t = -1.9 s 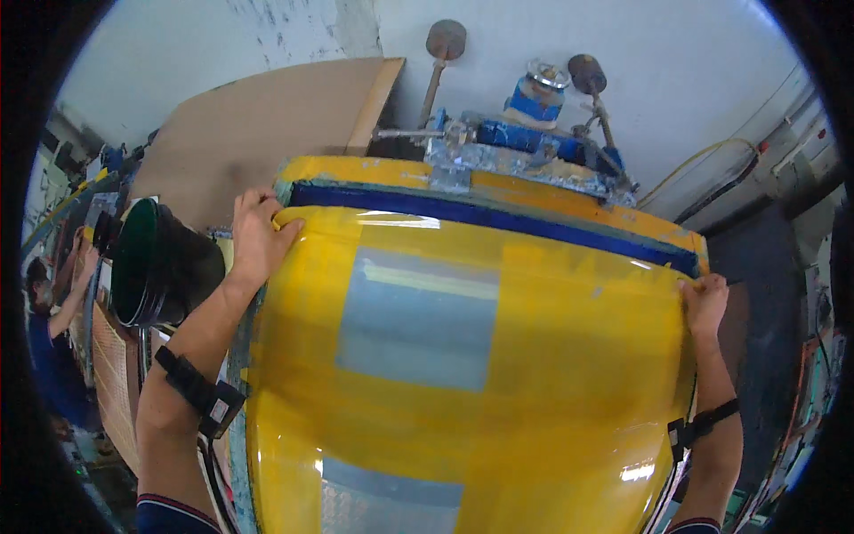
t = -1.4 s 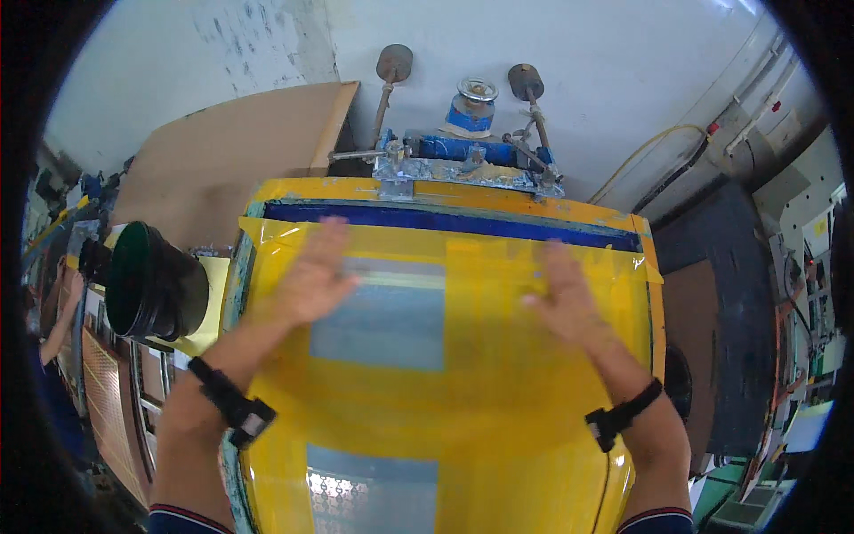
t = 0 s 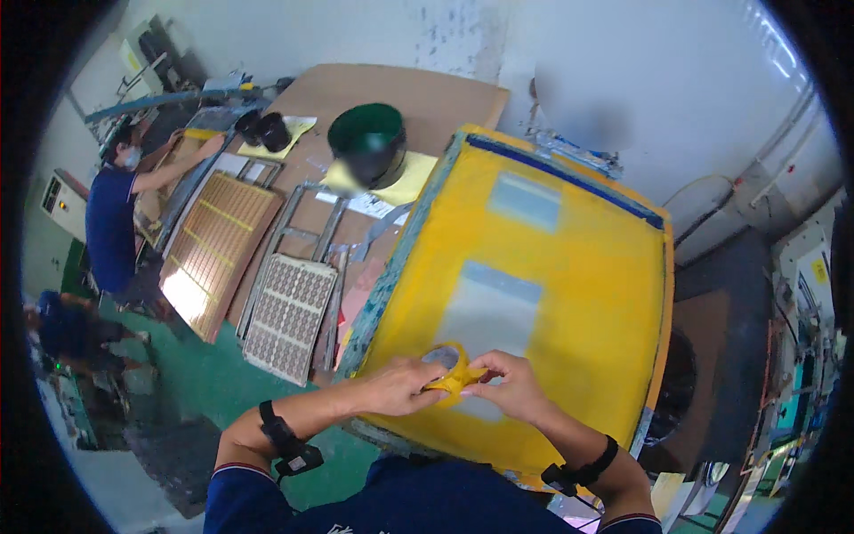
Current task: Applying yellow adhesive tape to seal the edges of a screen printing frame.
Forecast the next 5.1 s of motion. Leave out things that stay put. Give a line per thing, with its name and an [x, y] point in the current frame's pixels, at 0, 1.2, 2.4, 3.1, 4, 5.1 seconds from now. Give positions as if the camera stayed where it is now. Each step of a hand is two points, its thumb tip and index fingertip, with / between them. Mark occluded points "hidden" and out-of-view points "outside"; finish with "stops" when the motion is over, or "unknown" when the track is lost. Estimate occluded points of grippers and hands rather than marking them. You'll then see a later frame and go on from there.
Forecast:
yellow tape roll: [447, 370] [398, 350] hidden hidden [408, 371] [339, 254]
yellow tape strip: hidden [674, 413] [557, 197] [557, 196] hidden hidden
left hand: [442, 396]/[440, 381] [393, 373]/[400, 365] [452, 163]/[441, 154] [471, 177]/[458, 153] [389, 396]/[398, 383] [397, 324]/[406, 276]
right hand: [465, 392]/[469, 369] [731, 352]/[727, 352] [657, 252]/[667, 256] [631, 245]/[649, 236] [434, 397]/[427, 350] [754, 363]/[753, 360]

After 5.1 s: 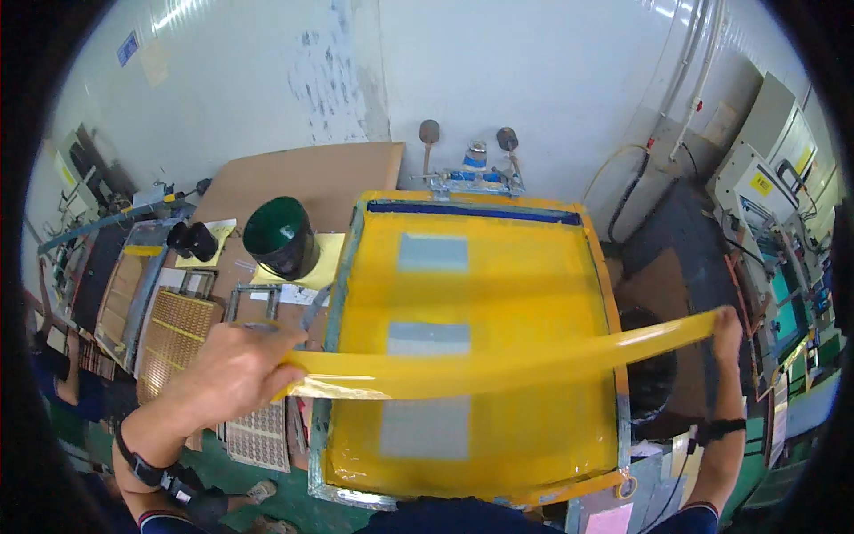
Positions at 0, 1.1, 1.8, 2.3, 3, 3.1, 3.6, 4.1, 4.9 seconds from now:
yellow tape roll: [260, 360] hidden [361, 376] [361, 376] [362, 377] [360, 379] [398, 382] [411, 378] [403, 363]
yellow tape strip: [514, 368] [645, 348] [474, 218] stops
left hand: [318, 406]/[314, 366] [408, 382]/[418, 327] [368, 221]/[359, 217] [390, 225]/[398, 219] [352, 403]/[361, 390] [353, 404]/[360, 392] [384, 420]/[384, 401] [412, 426]/[406, 403] [416, 404]/[412, 386]
right hand: [718, 314]/[718, 312] [672, 265]/[677, 257] [587, 233]/[591, 234] [538, 233]/[538, 230] [454, 370]/[446, 350] [423, 391]/[411, 369] [419, 416]/[415, 358] [446, 409]/[452, 401] [454, 373]/[455, 355]

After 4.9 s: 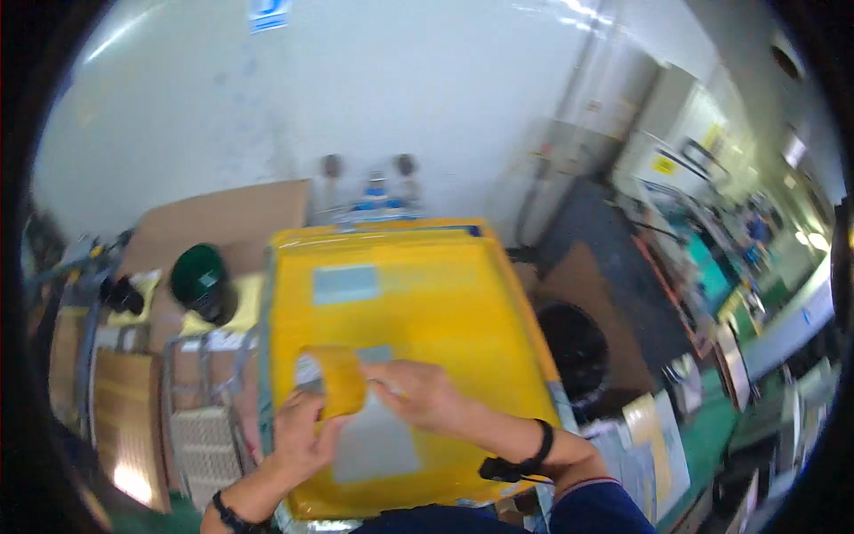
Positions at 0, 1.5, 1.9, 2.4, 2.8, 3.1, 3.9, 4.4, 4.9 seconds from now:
yellow tape roll: [330, 382] [278, 411] [308, 458] stops
yellow tape strip: hidden [625, 378] [586, 349] [394, 250] [384, 240] [381, 239] [374, 233] stops
left hand: [348, 417]/[341, 401] [294, 473]/[299, 455] [310, 466]/[290, 413] [269, 253]/[257, 249] [284, 253]/[272, 250] [285, 249]/[275, 249] [291, 247]/[293, 243] [278, 314]/[282, 304] [311, 478]/[315, 466]
right hand: [377, 383]/[374, 366] [640, 311]/[639, 303] [598, 275]/[597, 268] [554, 251]/[558, 253] [499, 243]/[508, 245] [490, 240]/[500, 241] [458, 220]/[460, 228] [468, 286]/[469, 287] [425, 423]/[424, 417]

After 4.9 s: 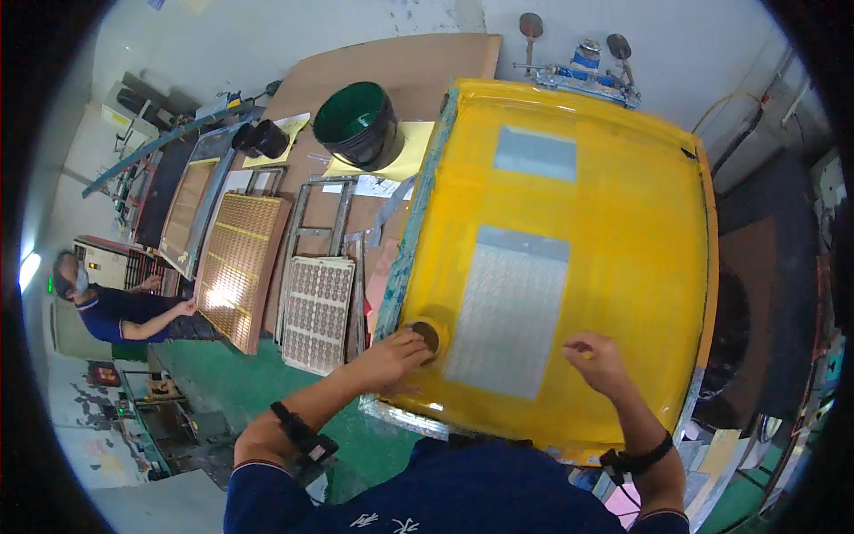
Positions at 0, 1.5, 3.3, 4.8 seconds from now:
yellow tape roll: [426, 336] [392, 323] [419, 336] hidden
yellow tape strip: hidden [629, 333] [586, 127] [574, 124]
left hand: [415, 368]/[426, 356] [412, 350]/[426, 305] [454, 106]/[443, 101] [493, 113]/[499, 106]
right hand: [566, 353]/[569, 346] [791, 326]/[792, 324] [721, 181]/[727, 183] [619, 126]/[618, 130]

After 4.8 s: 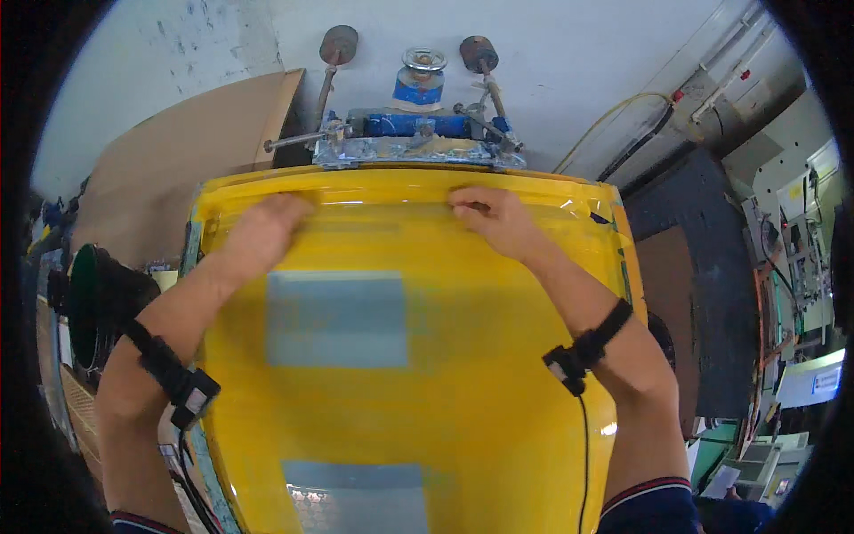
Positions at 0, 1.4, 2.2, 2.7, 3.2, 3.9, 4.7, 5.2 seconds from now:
yellow screen printing frame: [414, 374] [414, 374] [432, 394] [424, 418] [422, 420] [435, 405] [426, 426] [406, 517]
left hand: [276, 222]/[282, 207] outside outside outside outside outside unknown
right hand: [486, 199]/[483, 202] outside outside outside outside outside outside unknown

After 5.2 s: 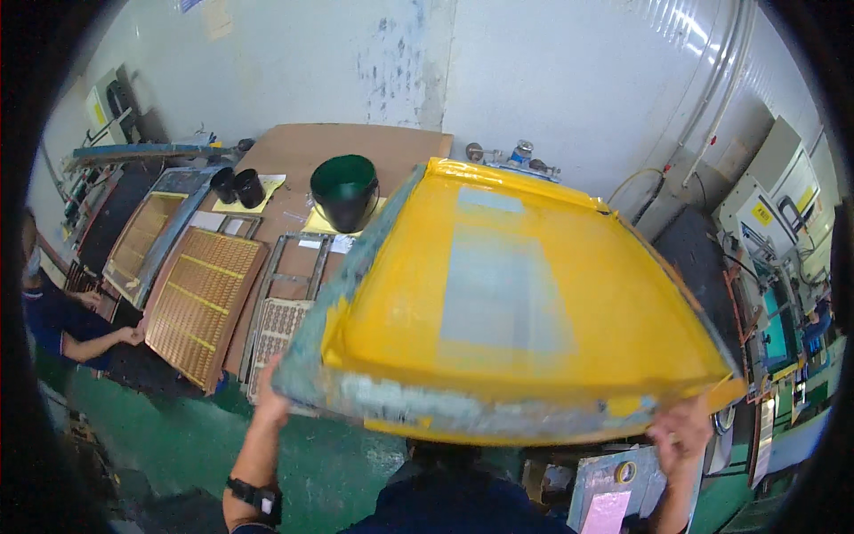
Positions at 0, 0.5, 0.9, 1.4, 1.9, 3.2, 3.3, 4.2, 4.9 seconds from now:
yellow tape roll: [395, 402] [457, 414] [491, 424] [514, 424] [528, 430] [431, 433] [472, 435] [384, 361] [383, 358]
yellow screen printing frame: [514, 287] [502, 210] [524, 153] [554, 129] stops
yellow tape strip: hidden hidden hidden hidden hidden [583, 408] [605, 420] [688, 385] [493, 212]
left hand: [304, 375]/[298, 357] [460, 422]/[462, 396] [489, 434]/[494, 406] [512, 436]/[518, 404] [527, 440]/[540, 410] [468, 447]/[468, 422] [496, 477]/[497, 452] [386, 382]/[386, 371] [425, 206]/[418, 204]
right hand: [652, 432]/[661, 417] [726, 319]/[748, 286] [742, 265]/[765, 230] [754, 215]/[777, 186] [541, 428]/[532, 403] [688, 374]/[689, 372] [720, 381]/[721, 378] [714, 327]/[720, 314] [604, 232]/[607, 234]

